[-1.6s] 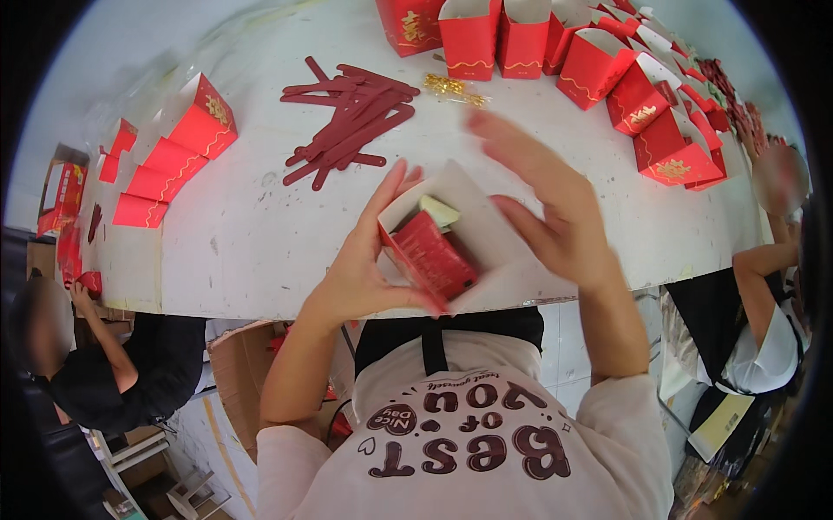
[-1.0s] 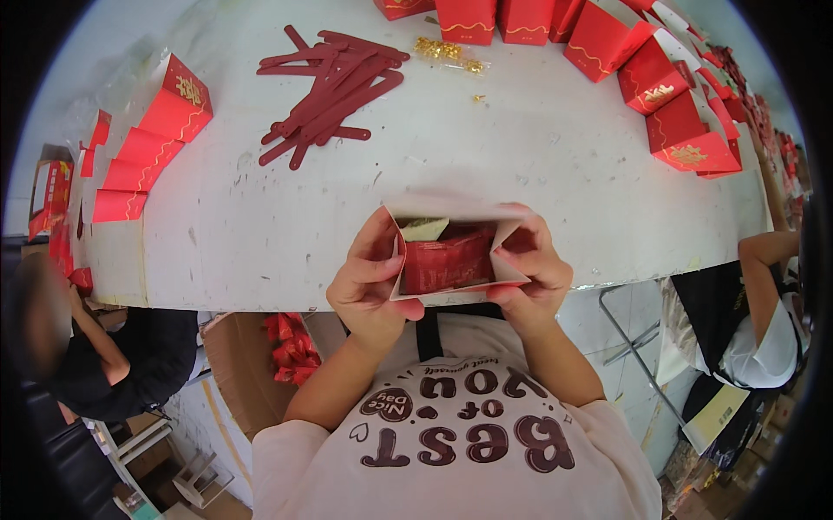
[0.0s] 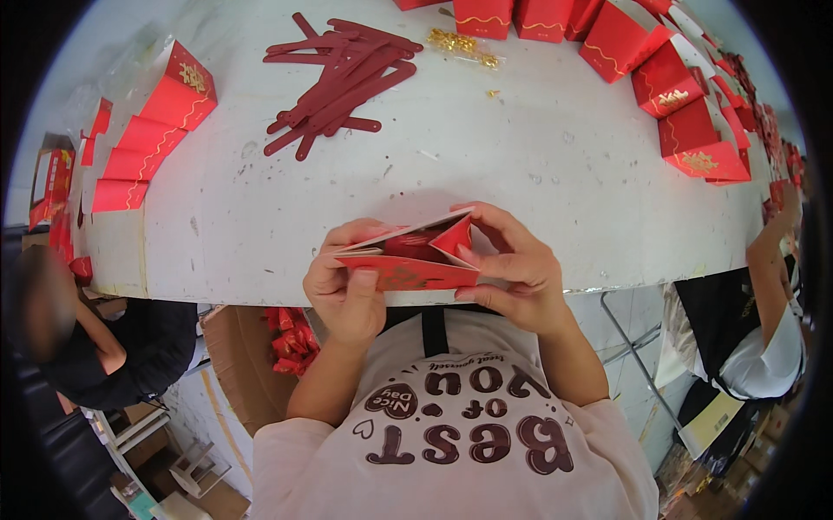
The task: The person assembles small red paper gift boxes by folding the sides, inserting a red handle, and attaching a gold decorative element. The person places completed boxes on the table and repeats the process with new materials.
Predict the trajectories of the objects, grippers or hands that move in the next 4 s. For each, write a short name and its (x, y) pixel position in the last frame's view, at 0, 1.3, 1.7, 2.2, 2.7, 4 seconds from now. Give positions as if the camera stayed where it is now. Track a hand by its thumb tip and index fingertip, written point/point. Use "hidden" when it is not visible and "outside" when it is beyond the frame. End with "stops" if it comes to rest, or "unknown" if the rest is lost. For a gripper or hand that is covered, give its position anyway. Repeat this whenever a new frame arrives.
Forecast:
red paper gift box: (410, 255) (444, 246) (435, 251) (449, 247) (441, 244) (412, 221)
left hand: (366, 267)/(362, 243) (431, 285)/(395, 221) (439, 291)/(405, 220) (415, 271)/(418, 262) (439, 279)/(417, 275) (404, 218)/(395, 193)
right hand: (459, 303)/(454, 249) (457, 280)/(477, 235) (441, 299)/(452, 248) (481, 260)/(475, 245) (466, 275)/(489, 262) (413, 197)/(399, 177)

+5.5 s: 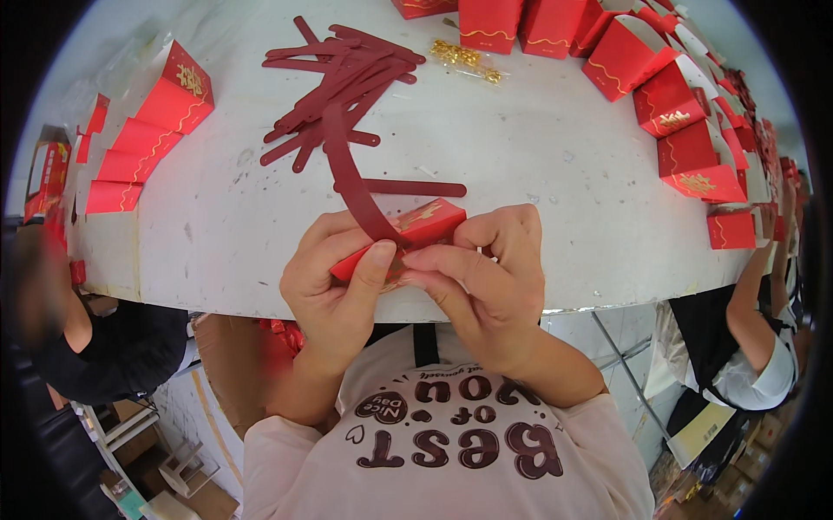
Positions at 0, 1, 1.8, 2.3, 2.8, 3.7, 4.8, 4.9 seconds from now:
red paper gift box: (406, 240) (408, 255) (422, 244) (420, 241) (418, 247) (419, 257) (435, 255) (446, 259)
dark red handle strap: (351, 182) (375, 198) (375, 261) (374, 276) (398, 335) (394, 339) (398, 281) (400, 277)
small gold fastener: (402, 264) hidden hidden hidden (420, 273) (421, 276) hidden hidden
left hand: (389, 247)/(387, 231) (368, 282)/(366, 257) (385, 235)/(390, 251) (383, 255)/(396, 253) (384, 308)/(409, 290) (413, 308)/(404, 295) (407, 279)/(410, 256) (406, 276)/(410, 252)
right hand: (417, 275)/(423, 258) (415, 297)/(429, 265) (421, 311)/(431, 273) (426, 310)/(435, 272) (428, 310)/(440, 271) (434, 324)/(445, 281) (436, 294)/(442, 260) (437, 294)/(441, 259)

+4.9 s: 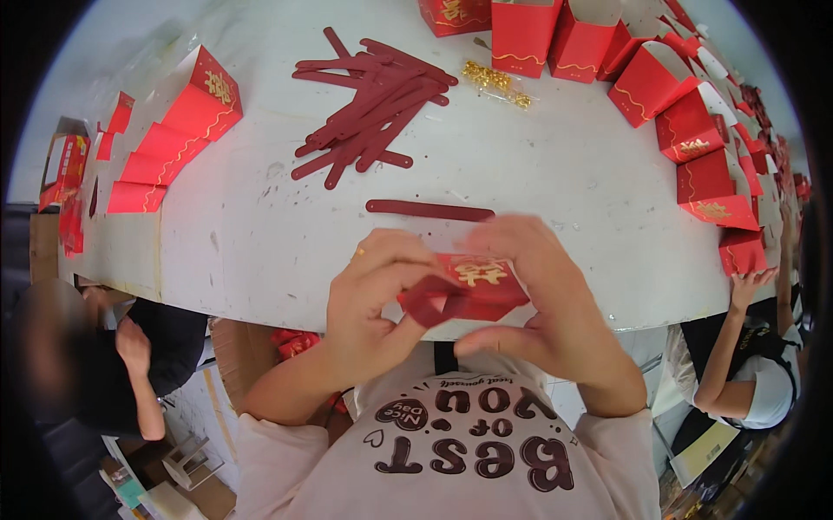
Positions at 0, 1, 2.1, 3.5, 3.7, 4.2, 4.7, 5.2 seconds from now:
red paper gift box: (475, 286) (465, 306) (245, 376) hidden hidden hidden hidden hidden
red paper gift box: (647, 84) (647, 84) (648, 75) (461, 306) (456, 314) (410, 314) (408, 313) (448, 307)
dark red handle strap: (429, 300) (460, 306) hidden hidden hidden hidden hidden hidden
left hand: (435, 299)/(441, 278) (453, 307)/(455, 289) (234, 373)/(231, 372) (423, 345)/(415, 298) (411, 340)/(417, 307) (377, 350)/(365, 278) (384, 346)/(383, 298) (448, 344)/(412, 310)
right hand: (465, 319)/(472, 288) (484, 317)/(477, 294) (668, 95)/(668, 79) (480, 344)/(488, 324) (472, 349)/(483, 322) (448, 365)/(448, 312) (455, 358)/(463, 312) (488, 335)/(474, 319)

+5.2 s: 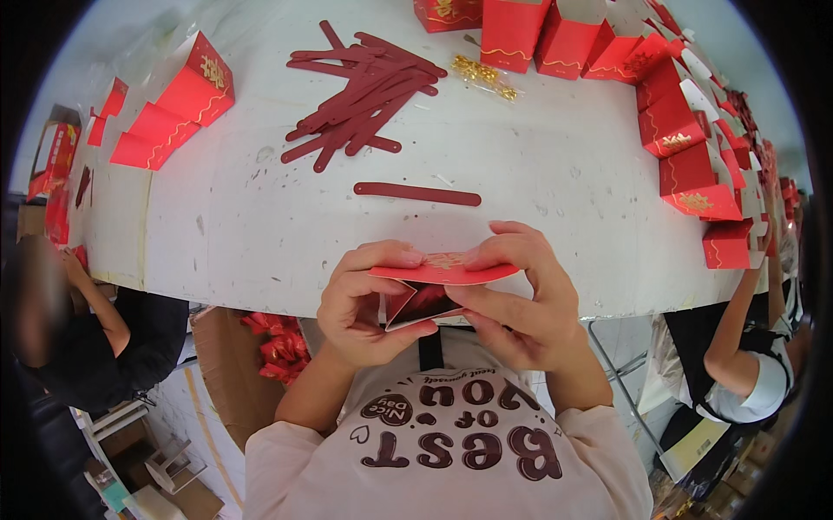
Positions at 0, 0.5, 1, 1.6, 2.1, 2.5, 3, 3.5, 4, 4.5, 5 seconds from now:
red paper gift box: (436, 286) (433, 286) (447, 286) (440, 282) (440, 295) (439, 288) (438, 275) (404, 243) (403, 234) stops
small clear bag of gold caps: (505, 91) (505, 91) (505, 91) (505, 91) (505, 91) (505, 91) (505, 91) (503, 95) (501, 98) (493, 98) (488, 94)
left hand: (435, 325)/(400, 287) (442, 326)/(409, 290) (423, 301)/(404, 280) (416, 339)/(399, 285) (404, 290)/(406, 275) (413, 305)/(439, 302) (430, 301)/(436, 287) (389, 273)/(382, 254) (344, 188)/(350, 115) (454, 99)/(454, 104) (446, 88)/(462, 94)
right hand: (476, 314)/(463, 294) (455, 322)/(459, 287) (459, 311)/(480, 261) (456, 330)/(476, 235) (467, 297)/(477, 281) (473, 309)/(464, 307) (461, 306)/(468, 280) (501, 95)/(508, 75) (500, 91)/(497, 70) (514, 87)/(493, 82) (514, 92)/(503, 90)

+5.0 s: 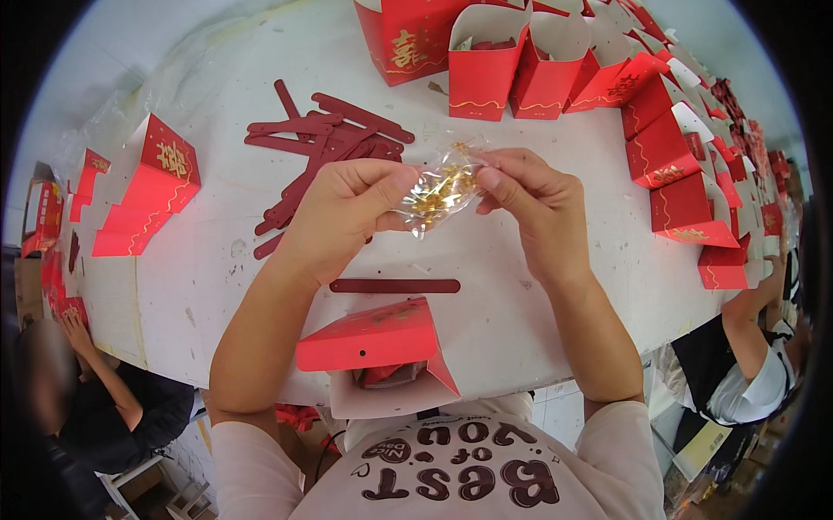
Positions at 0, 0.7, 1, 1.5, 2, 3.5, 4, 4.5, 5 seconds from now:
clear plastic bag for gold pins: (436, 195) (440, 186) (430, 217) (443, 210) (445, 220) (461, 194) (464, 166) (444, 155) (394, 142)
small clear bag of gold caps: (458, 170) (471, 153) stops
bunch of gold pins: hidden hidden hidden hidden hidden (474, 192) (481, 172) (453, 171) (429, 184)
left hand: (409, 174)/(430, 171) (403, 182)/(411, 178) (416, 208)/(422, 198) (420, 202)/(426, 192) (405, 203)/(401, 209) (401, 189)/(395, 191) (398, 190)/(402, 161) (436, 231)/(398, 131) (436, 217)/(390, 138)
right hand: (488, 167)/(475, 161) (446, 207)/(456, 174) (429, 238)/(441, 234) (439, 224)/(455, 223) (453, 199)/(462, 206) (477, 184)/(460, 170) (504, 158)/(507, 145) (473, 124)/(480, 113) (451, 115)/(451, 97)

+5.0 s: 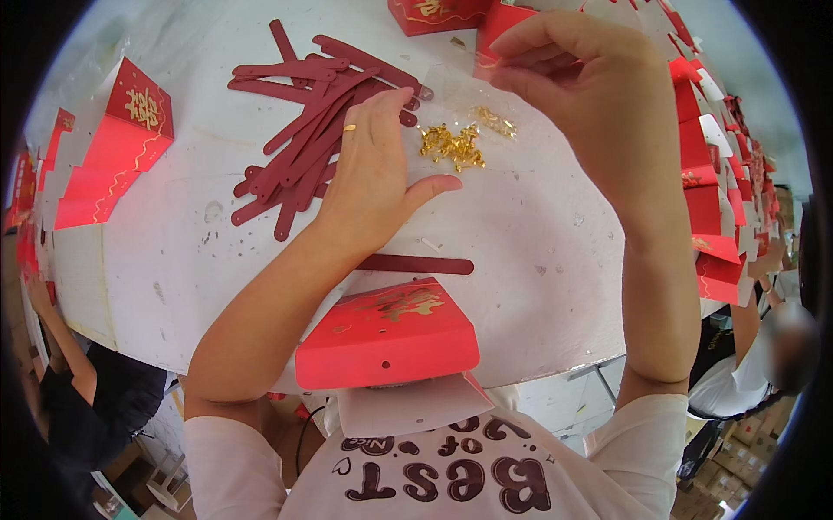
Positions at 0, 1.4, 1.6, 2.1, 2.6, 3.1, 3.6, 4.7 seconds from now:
red paper gift box: (393, 351) (393, 351) (393, 351) (395, 354) (413, 364) (417, 367) (421, 368) (386, 386)
left hand: (449, 187)/(409, 91) (343, 55)/(366, 57) (147, 344)/(189, 119) (395, 389)/(345, 348) (420, 385)/(374, 345) (417, 388)/(373, 354) (404, 407)/(371, 357) (381, 395)/(366, 388)
right hand: (503, 75)/(507, 54) (609, 383)/(605, 378) (583, 369)/(584, 365) (443, 393)/(450, 350) (472, 375)/(481, 369) (493, 454)/(489, 383) (453, 406)/(468, 345) (437, 389)/(435, 386)

